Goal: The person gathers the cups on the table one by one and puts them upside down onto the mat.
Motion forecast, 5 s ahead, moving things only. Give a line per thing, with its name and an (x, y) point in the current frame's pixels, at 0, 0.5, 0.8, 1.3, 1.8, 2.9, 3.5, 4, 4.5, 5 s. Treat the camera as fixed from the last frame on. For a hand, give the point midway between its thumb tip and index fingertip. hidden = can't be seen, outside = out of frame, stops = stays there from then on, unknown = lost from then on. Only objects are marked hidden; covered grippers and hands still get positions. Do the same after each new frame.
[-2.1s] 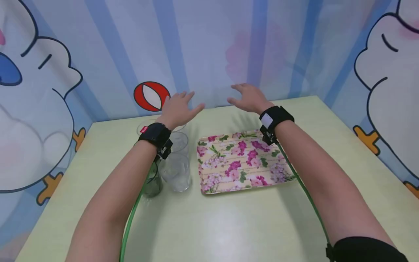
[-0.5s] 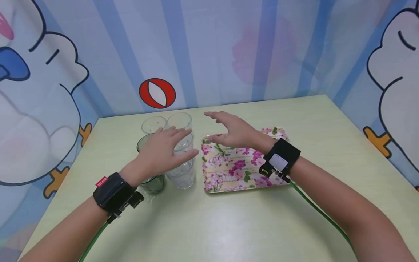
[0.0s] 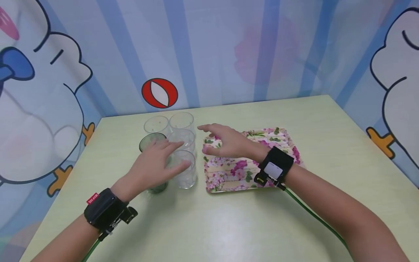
clear faceted cup: (183, 170) (183, 170) (183, 170) (182, 169) (182, 169) (188, 156) (196, 145) (204, 141) (207, 135) (207, 131)
left hand: (188, 152) (181, 161) (178, 165) (176, 166) (175, 166) (181, 154) (188, 143) (194, 140) (197, 136) (205, 139)
right hand: (200, 138) (196, 154) (193, 161) (189, 163) (189, 164) (195, 153) (203, 142) (210, 139) (215, 135) (216, 131)

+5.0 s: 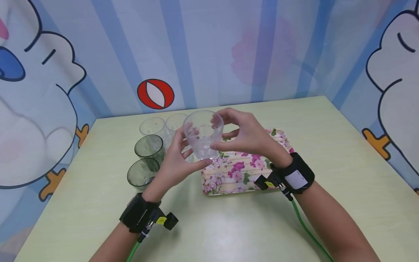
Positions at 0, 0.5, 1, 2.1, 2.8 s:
left hand: (202, 141) (201, 140) (198, 138) (195, 135) (195, 135)
right hand: (212, 133) (212, 132) (215, 130) (222, 134) (223, 141)

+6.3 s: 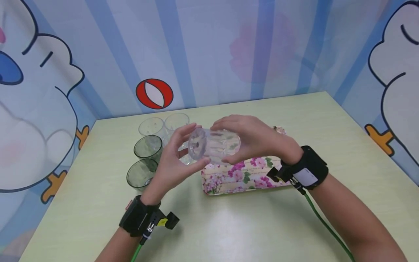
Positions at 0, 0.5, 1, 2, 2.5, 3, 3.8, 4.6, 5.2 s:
clear faceted cup: (214, 145) (213, 140) (210, 137) (210, 134) (215, 135) (216, 136) stops
left hand: (203, 141) (198, 135) (198, 133) (202, 133) (209, 132) stops
right hand: (216, 145) (216, 140) (215, 139) (216, 136) (216, 129) stops

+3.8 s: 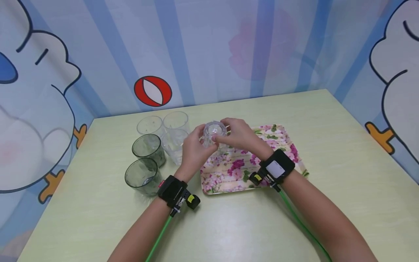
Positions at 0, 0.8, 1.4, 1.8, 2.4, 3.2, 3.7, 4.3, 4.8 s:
left hand: (212, 133) (211, 132) (209, 133) (208, 133) (196, 141) (161, 159) (148, 164) (141, 168) (142, 174)
right hand: (214, 131) (213, 131) (214, 129) (214, 125) (199, 137) (176, 154) (165, 163) (156, 167) (154, 169)

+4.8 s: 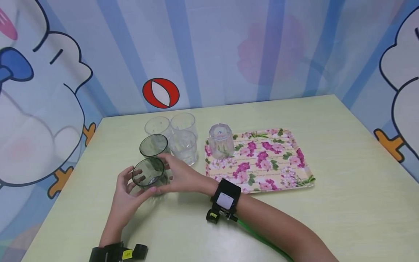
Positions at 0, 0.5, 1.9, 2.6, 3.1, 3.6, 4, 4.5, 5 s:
dark green translucent cup: (151, 175) (150, 176) (146, 166) (155, 160) (170, 155) (185, 150) (194, 147) (196, 145) (200, 144)
left hand: (148, 173) (150, 175) (146, 166) (154, 159) (166, 154) (180, 152) (188, 149) (197, 150) (194, 148)
right hand: (160, 169) (160, 170) (157, 162) (165, 155) (178, 151) (192, 146) (201, 144) (204, 142) (207, 142)

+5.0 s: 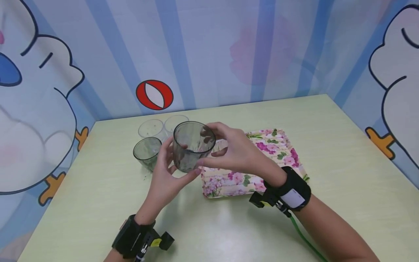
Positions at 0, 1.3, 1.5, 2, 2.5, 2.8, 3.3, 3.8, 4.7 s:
dark green translucent cup: (193, 146) (193, 149) (194, 149) (196, 153) (201, 158) (204, 163) (204, 166) (202, 160) (199, 153)
left hand: (188, 151) (179, 150) (179, 151) (183, 155) (187, 158) (191, 161) (195, 162) (187, 155) (184, 151)
right hand: (201, 144) (209, 154) (208, 156) (209, 159) (207, 151) (201, 160) (203, 163) (203, 158) (202, 153)

